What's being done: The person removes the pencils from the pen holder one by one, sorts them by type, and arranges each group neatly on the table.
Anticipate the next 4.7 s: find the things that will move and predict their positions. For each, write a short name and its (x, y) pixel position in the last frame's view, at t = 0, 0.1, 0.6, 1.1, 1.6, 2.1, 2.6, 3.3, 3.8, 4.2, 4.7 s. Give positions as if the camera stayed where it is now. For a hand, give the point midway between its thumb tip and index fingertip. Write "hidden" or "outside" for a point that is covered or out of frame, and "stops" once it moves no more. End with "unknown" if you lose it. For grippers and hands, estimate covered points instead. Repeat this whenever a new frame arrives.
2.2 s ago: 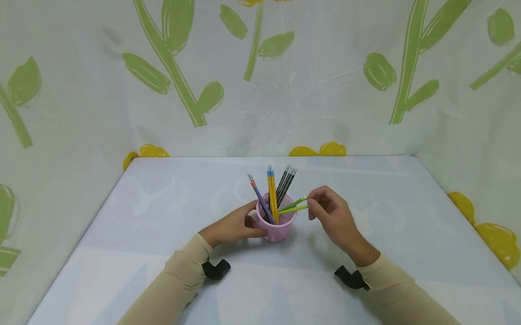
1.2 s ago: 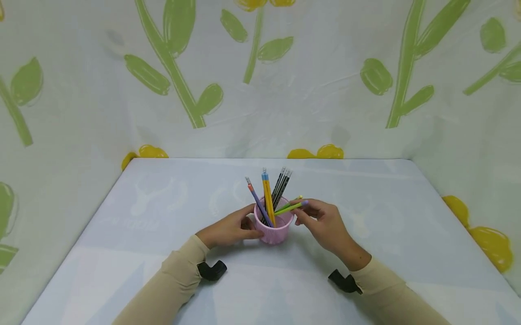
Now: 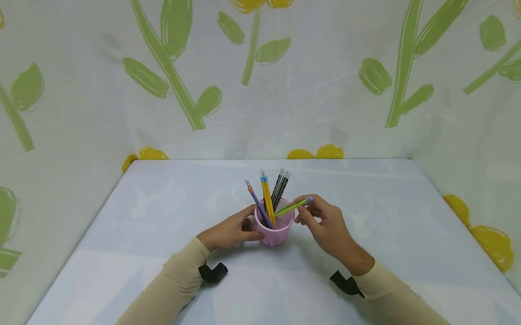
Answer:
lime green pencil with purple end: (292, 208) (293, 207) (303, 203) (338, 197) (340, 191) (330, 192) (312, 213) (308, 219) (307, 223) stops
right hand: (295, 208) (297, 207) (312, 199) (353, 187) (351, 172) (335, 173) (312, 192) (307, 202) (305, 207) (304, 212) (301, 217)

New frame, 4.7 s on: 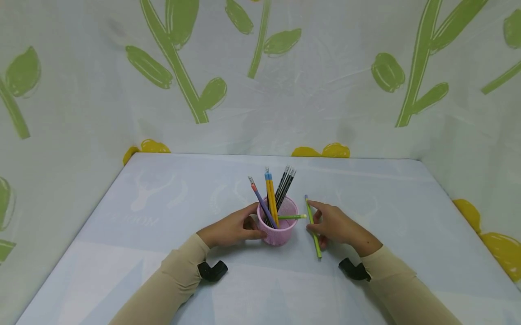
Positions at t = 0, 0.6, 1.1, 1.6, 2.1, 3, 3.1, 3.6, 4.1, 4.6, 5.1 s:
green pencil with pale eraser: (290, 217) (290, 217) (290, 217) (290, 217) (292, 215) (306, 203) (311, 200) (334, 204) (334, 200) (322, 206) (318, 211)
right hand: (305, 217) (302, 214) (300, 214) (295, 219) (295, 221) (312, 199) (319, 195) (339, 185) (332, 174) (320, 181) (313, 188)

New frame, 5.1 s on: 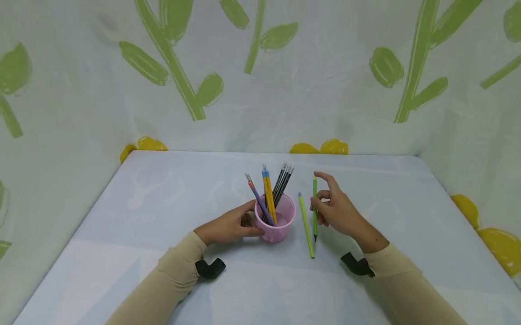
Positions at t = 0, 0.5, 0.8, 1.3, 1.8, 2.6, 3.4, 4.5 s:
green pencil with pale eraser: (315, 209) (312, 212) (310, 214) (309, 218) stops
right hand: (310, 185) (305, 191) (302, 197) (299, 201) (298, 202) (301, 195) (276, 193) (265, 182)

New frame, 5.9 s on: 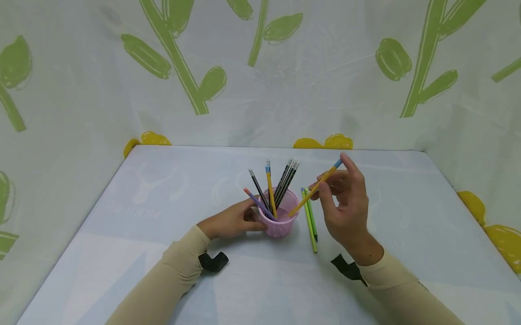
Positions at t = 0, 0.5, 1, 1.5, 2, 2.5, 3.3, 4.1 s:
yellow pencil with blue end: (315, 188) (328, 183) (326, 188) (320, 200) (319, 206) (319, 209) (319, 211) (317, 218)
right hand: (329, 170) (346, 160) (336, 156) (319, 168) (315, 177) (313, 181) (313, 183) (306, 193)

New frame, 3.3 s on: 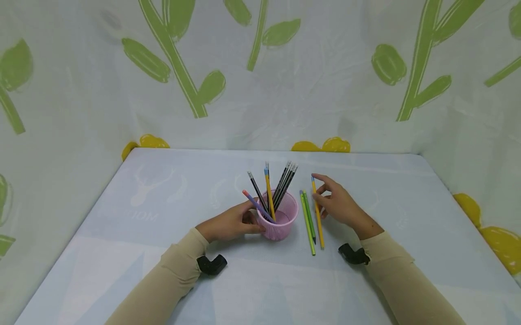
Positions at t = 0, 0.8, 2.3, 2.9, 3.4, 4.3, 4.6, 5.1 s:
right hand: (312, 185) (304, 196) (303, 198) (308, 196) (302, 193) (272, 179) (267, 180) (265, 181)

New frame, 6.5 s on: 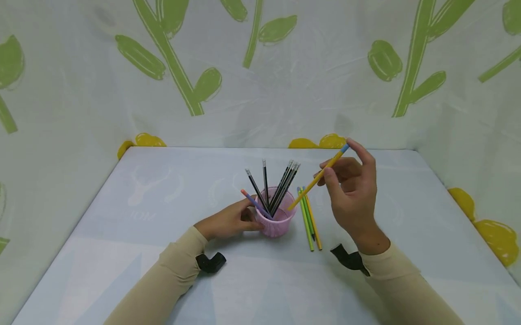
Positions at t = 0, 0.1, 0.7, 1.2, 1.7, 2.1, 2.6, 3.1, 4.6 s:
yellow pencil with blue end: (319, 177) (325, 176) (329, 178) (319, 202) (317, 212) (316, 216) stops
right hand: (334, 156) (342, 152) (336, 147) (314, 175) (308, 188) (307, 192) (306, 195) (306, 195) (306, 181)

